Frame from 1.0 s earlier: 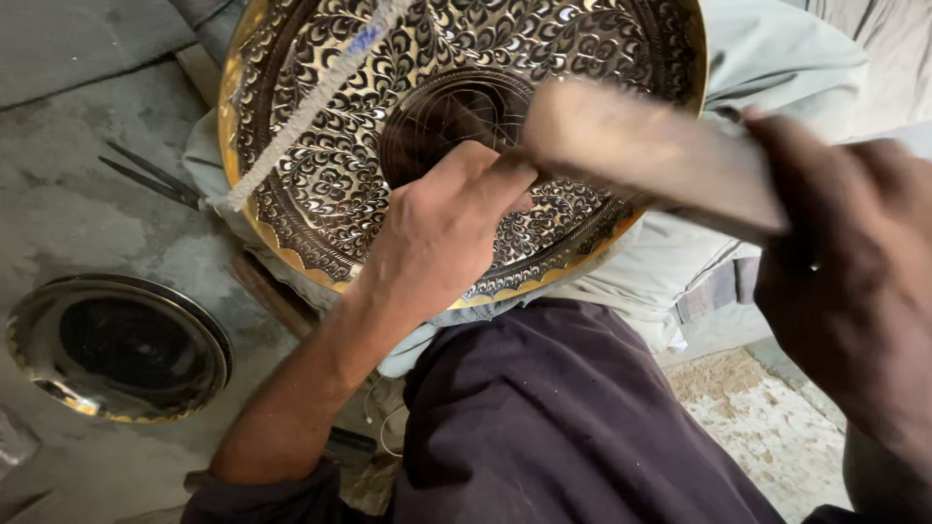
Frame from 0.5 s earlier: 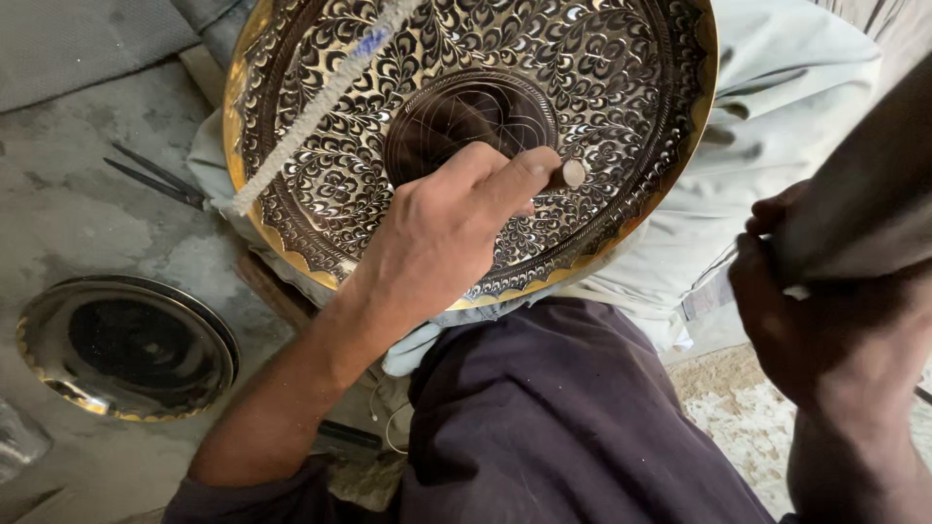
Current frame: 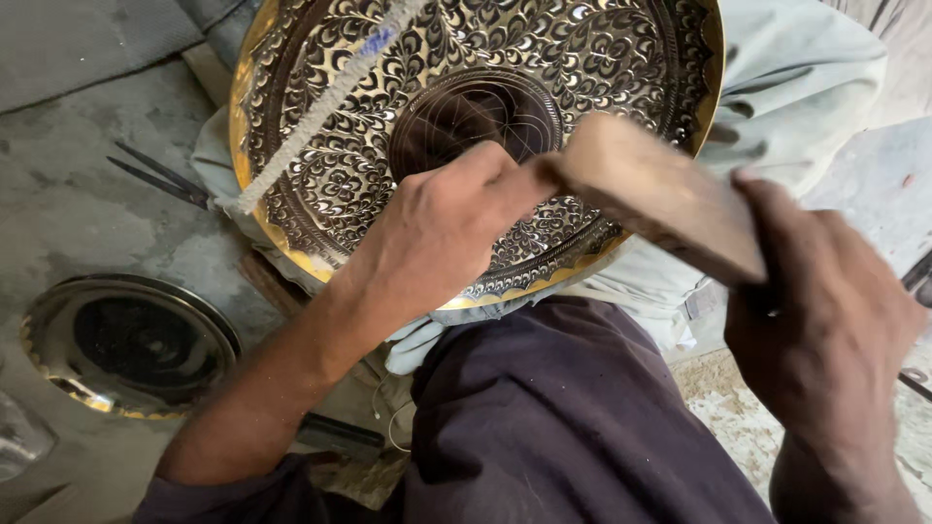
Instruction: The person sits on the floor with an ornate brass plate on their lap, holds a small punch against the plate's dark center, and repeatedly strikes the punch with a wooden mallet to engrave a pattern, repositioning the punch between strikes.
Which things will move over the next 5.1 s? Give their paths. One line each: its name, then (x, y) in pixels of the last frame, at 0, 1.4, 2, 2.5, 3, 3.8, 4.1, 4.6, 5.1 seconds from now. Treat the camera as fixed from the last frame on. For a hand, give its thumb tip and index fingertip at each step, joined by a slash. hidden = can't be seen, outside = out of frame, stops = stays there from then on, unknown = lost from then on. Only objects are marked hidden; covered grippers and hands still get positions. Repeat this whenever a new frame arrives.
wooden mallet: (677, 211) (719, 264) (762, 211) (770, 241) (770, 232) (836, 84) (772, 7) (685, 119) (659, 109)
small metal punch: (550, 175) (578, 201) (221, 258) (390, 306) (359, 339) (477, 148) (492, 142) (482, 174) (492, 161)
ornate engraved brass plate: (476, 124) (476, 124) (475, 138) (451, 131) (443, 136) stops
left hand: (507, 184)/(569, 152) (504, 198)/(557, 182) (280, 272)/(236, 243) (430, 297)/(388, 275) (405, 344)/(373, 325) (525, 154)/(496, 122) (531, 156)/(507, 135) (535, 161)/(508, 139) (534, 164)/(508, 146)
right hand: (729, 261)/(791, 196) (674, 291)/(724, 242) (716, 214)/(743, 203) (729, 244)/(755, 221) (727, 237)/(750, 219) (791, 191)/(879, 90) (857, 135)/outside (852, 131)/(860, 17) (844, 168)/(810, 25)

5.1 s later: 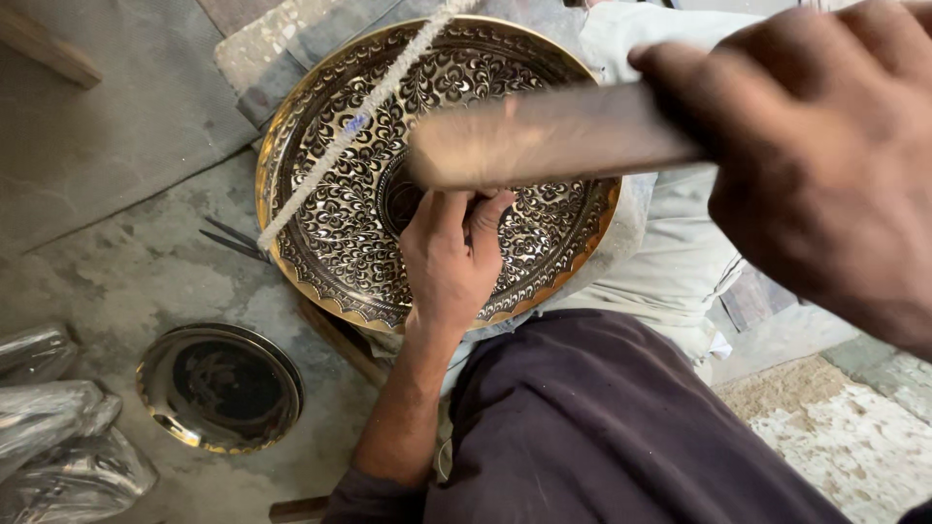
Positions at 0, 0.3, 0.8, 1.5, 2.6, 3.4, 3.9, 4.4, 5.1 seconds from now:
wooden mallet: (582, 134) (620, 90) (623, 111) (612, 147) (695, 154) (718, 186) (702, 219) (656, 227) (755, 244)
small metal punch: (474, 192) (478, 185) (489, 187) (481, 193) (511, 195) (520, 203) (525, 210) (528, 215) (527, 221)
left hand: (507, 190)/(485, 179) (509, 193)/(490, 183) (510, 195)/(491, 167) (511, 202)/(494, 158) (509, 216)/(515, 172) (484, 222)/(521, 176) (484, 220)/(513, 196) (472, 224)/(516, 198) (470, 231)/(518, 204)
right hand: (743, 157)/(668, 60) (702, 144)/(649, 50) (710, 136)/(708, 64) (707, 144)/(724, 65) (728, 192)/(735, 115) (720, 246)/(727, 169) (683, 273)/(710, 205) (660, 271)/(700, 205) (673, 289)/(695, 256)

